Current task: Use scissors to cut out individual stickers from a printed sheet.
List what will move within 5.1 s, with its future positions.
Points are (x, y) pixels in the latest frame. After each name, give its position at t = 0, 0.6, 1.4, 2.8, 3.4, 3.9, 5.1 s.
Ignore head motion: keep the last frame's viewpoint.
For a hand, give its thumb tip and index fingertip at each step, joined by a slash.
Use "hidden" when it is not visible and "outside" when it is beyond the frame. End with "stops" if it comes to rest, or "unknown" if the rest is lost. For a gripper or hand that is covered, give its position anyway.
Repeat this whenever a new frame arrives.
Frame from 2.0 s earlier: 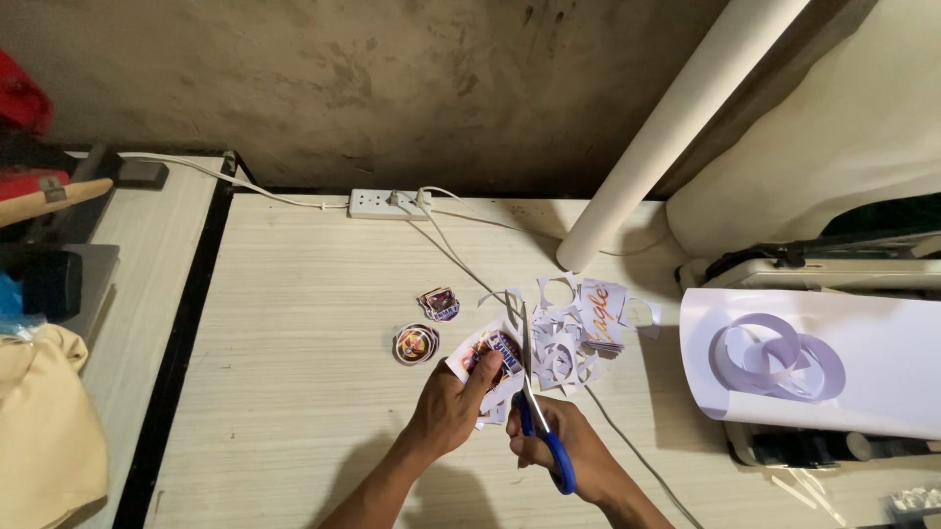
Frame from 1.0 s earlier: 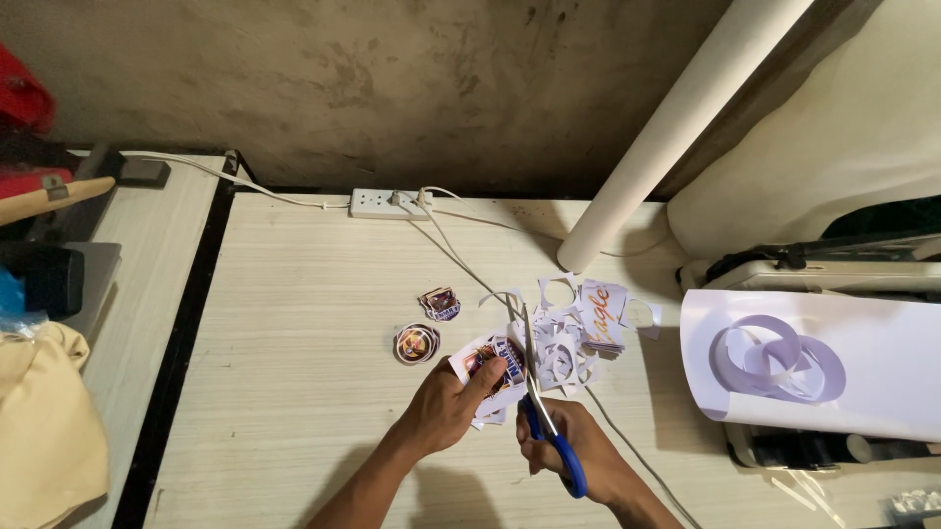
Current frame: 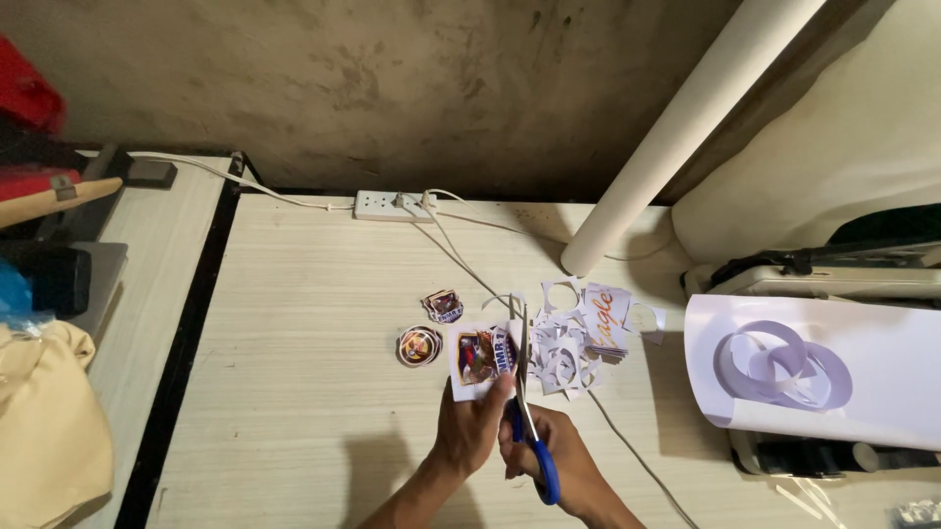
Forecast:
blue-handled scissors: (526, 413) (530, 410) (534, 409) (546, 402) (556, 405) (560, 405) (562, 412)
printed NMR 1 shield sticker: (482, 357) (488, 354) (490, 353) (499, 358) (498, 360) (502, 362) (518, 370)
left hand: (505, 376)/(507, 379) (494, 358)/(502, 365) (495, 353)/(509, 367) (508, 362)/(513, 383) (504, 364)/(509, 384) (512, 366)/(512, 384) (527, 375)/(527, 397)
right hand: (507, 451)/(505, 443) (510, 451)/(510, 442) (515, 446)/(518, 445) (529, 444)/(532, 439) (548, 456)/(556, 449) (559, 463)/(562, 450) (546, 456)/(542, 445)

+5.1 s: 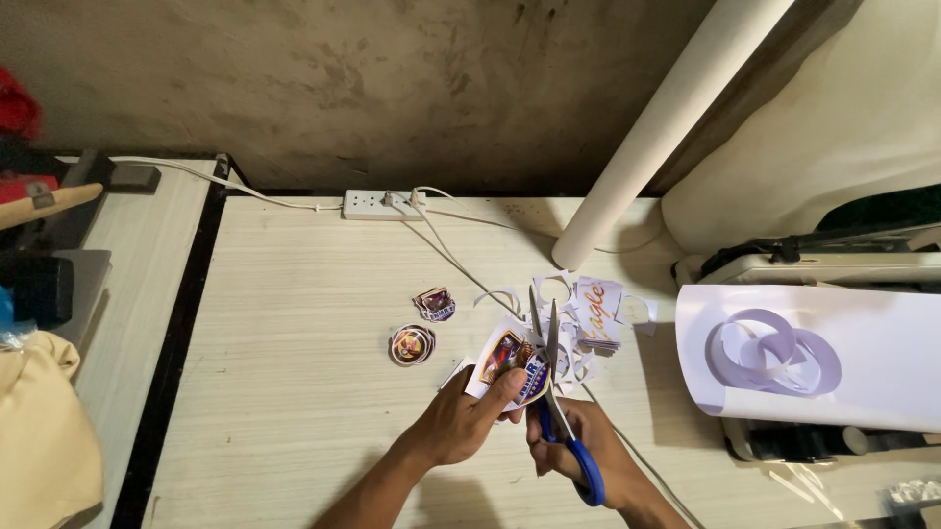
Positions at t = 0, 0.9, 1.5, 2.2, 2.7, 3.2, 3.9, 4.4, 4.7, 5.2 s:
blue-handled scissors: (556, 407) (567, 400) (534, 404) (543, 402) (549, 401) (546, 399) (544, 405) (544, 411) (540, 416) (538, 422)
printed NMR 1 shield sticker: (510, 366) (505, 365) (495, 344) (501, 342) (501, 340) (512, 326) (525, 324) (530, 330) (537, 339) (545, 351)
left hand: (519, 371)/(521, 393) (515, 370)/(508, 393) (504, 350)/(515, 358) (510, 344)/(512, 363) (509, 346)/(502, 378) (519, 358)/(525, 351) (507, 343)/(504, 379) (505, 334)/(504, 364) (507, 335)/(494, 366) (513, 338)/(491, 365)
right hand: (540, 451)/(537, 440) (570, 457)/(580, 447) (513, 447)/(514, 438) (532, 450)/(534, 442) (541, 452)/(546, 445) (527, 446)/(529, 438) (532, 453)/(529, 441) (538, 463)/(537, 453) (537, 474)/(537, 460) (540, 480)/(540, 473)

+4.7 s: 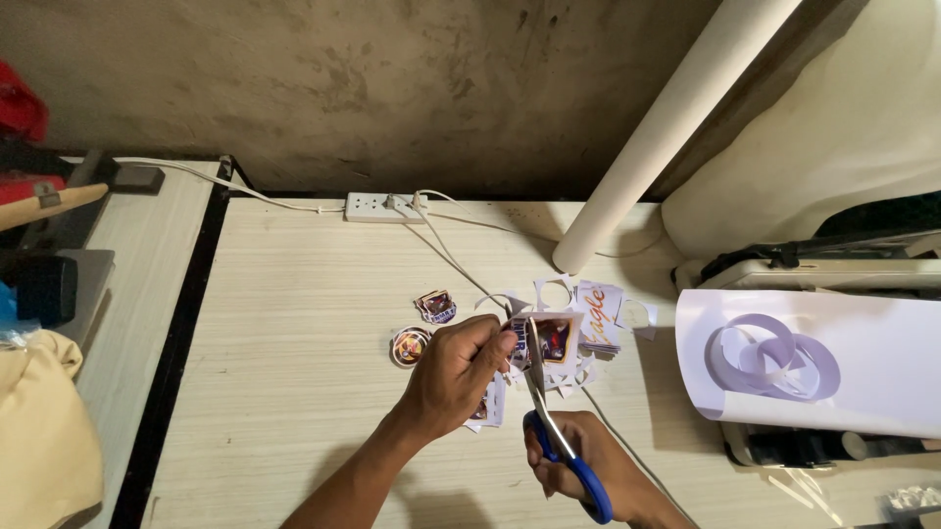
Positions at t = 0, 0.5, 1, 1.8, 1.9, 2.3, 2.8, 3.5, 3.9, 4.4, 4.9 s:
blue-handled scissors: (543, 417) (541, 422) (542, 423) (538, 422) (539, 422) (545, 420) (557, 416) (559, 413) (556, 415) (565, 417) (565, 419)
printed NMR 1 shield sticker: (541, 339) (548, 352) (550, 351) (551, 355) (552, 355) (545, 346) (528, 351) (535, 357) (527, 356) (541, 371) (541, 373)
left hand: (511, 335)/(498, 366) (517, 339)/(494, 365) (518, 339)/(497, 363) (528, 345)/(504, 361) (528, 346)/(505, 362) (513, 347)/(493, 371) (524, 372)/(533, 376) (532, 373)/(550, 353) (518, 341)/(536, 338) (529, 367)/(547, 363) (530, 370)/(546, 347)

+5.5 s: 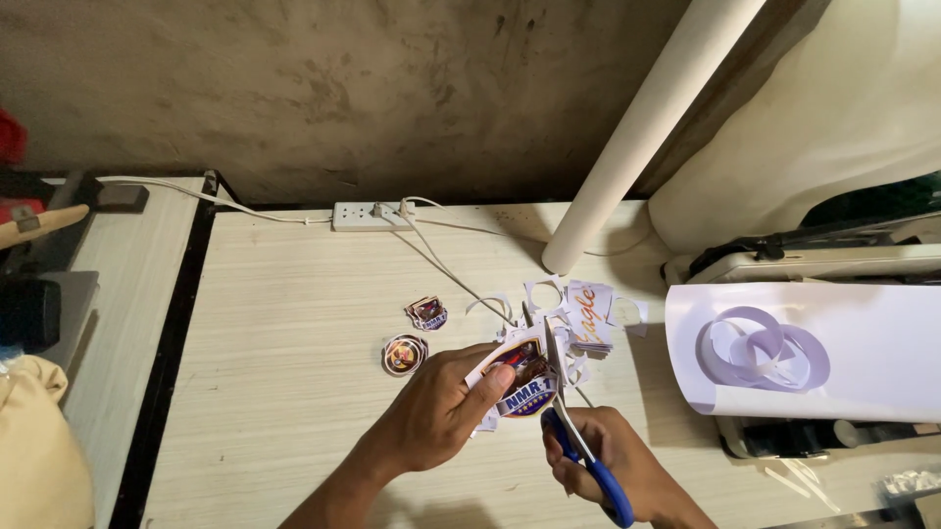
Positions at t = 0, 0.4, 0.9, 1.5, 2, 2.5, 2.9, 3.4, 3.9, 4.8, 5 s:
blue-handled scissors: (566, 419) (572, 418) (569, 416) (575, 418) (573, 424) (578, 412) (569, 398) (558, 396) (553, 401) (561, 401) (563, 402)
printed NMR 1 shield sticker: (519, 376) (518, 378) (522, 384) (534, 383) (536, 388) (525, 383) (516, 368) (518, 368) (521, 369) (518, 373) (514, 376)
left hand: (510, 366)/(532, 353) (506, 366)/(526, 356) (513, 375)/(526, 376) (520, 381)/(545, 371) (521, 385)/(546, 367) (517, 370)/(526, 390) (507, 356)/(507, 389) (506, 359)/(525, 347) (509, 367)/(533, 357) (508, 372)/(531, 352) (503, 369)/(524, 353)
right hand: (557, 472)/(561, 462) (575, 478)/(584, 464) (571, 487)/(571, 461) (566, 483)/(560, 462) (559, 480)/(555, 463) (582, 475)/(589, 457) (577, 459)/(581, 444) (545, 448)/(541, 434) (528, 446)/(527, 433) (548, 452)/(547, 440) (557, 457)/(564, 446)

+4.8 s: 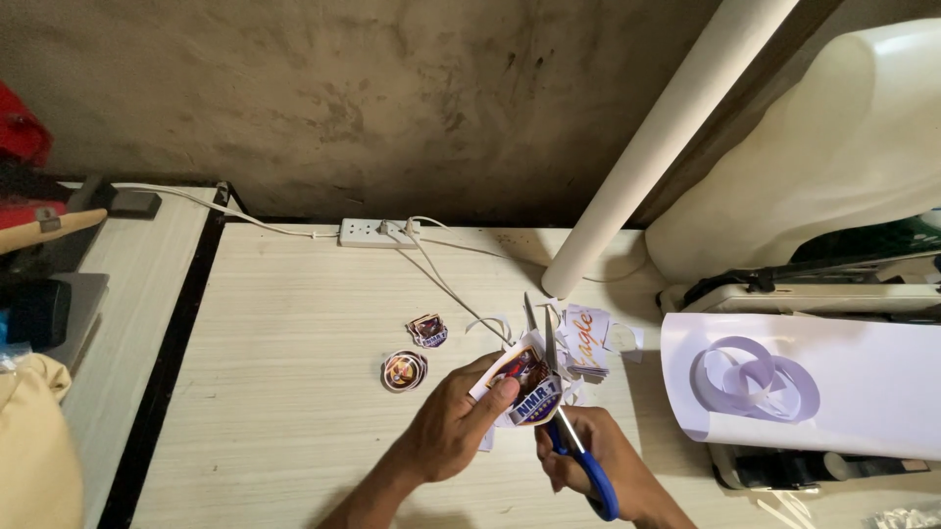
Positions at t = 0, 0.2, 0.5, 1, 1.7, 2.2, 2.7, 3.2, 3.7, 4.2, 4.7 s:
blue-handled scissors: (562, 414) (565, 415) (565, 417) (574, 419) (543, 416) (546, 418) (549, 422) (549, 428) stops
printed NMR 1 shield sticker: (523, 384) (519, 386) (520, 386) (508, 387) (508, 357) (506, 352) (511, 346) (526, 351) stops
left hand: (514, 381)/(535, 364) (510, 378)/(529, 365) (512, 381)/(531, 370) (500, 378)/(524, 369) (504, 369)/(523, 379) (502, 366)/(519, 374) (501, 354)/(517, 341) (507, 343)/(472, 371) (508, 349)/(471, 374) (513, 353)/(479, 379) (508, 342)/(497, 362)
right hand: (548, 464)/(547, 453) (557, 469)/(564, 459) (553, 470)/(559, 460) (583, 481)/(591, 468) (516, 469)/(519, 450) (532, 469)/(532, 457) (549, 479)/(548, 466) (549, 488)/(547, 471) (550, 493)/(558, 479) (543, 492)/(544, 478) (547, 489)/(546, 480)

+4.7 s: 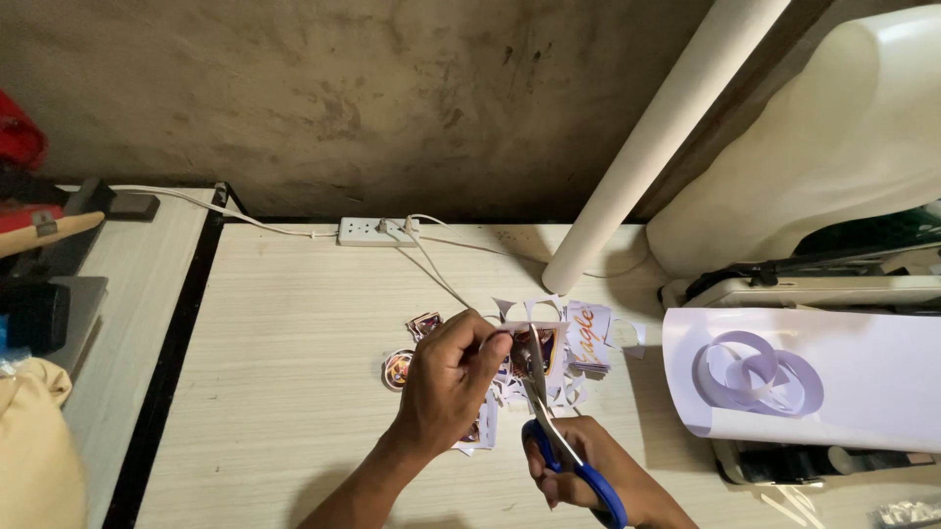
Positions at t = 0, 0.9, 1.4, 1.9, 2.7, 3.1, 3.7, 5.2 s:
blue-handled scissors: (547, 426) (559, 418) (555, 417) (553, 416) (565, 414) (566, 411) (549, 408) (543, 416)
printed NMR 1 shield sticker: (529, 351) (528, 376) (526, 376) (524, 375) (526, 383) (516, 378) (507, 356) (501, 344)
left hand: (505, 339)/(495, 359) (519, 388)/(546, 373) (518, 383)/(542, 374) (516, 381)/(543, 369) (518, 392)/(546, 388) (507, 387)/(532, 375) (521, 368)/(525, 349) (503, 348)/(518, 327)
right hand: (547, 484)/(546, 475) (538, 469)/(537, 457) (532, 458)/(535, 456) (529, 458)/(534, 459) (541, 455)/(538, 444) (554, 463)/(557, 452) (532, 459)/(533, 452) (532, 469)/(540, 469)

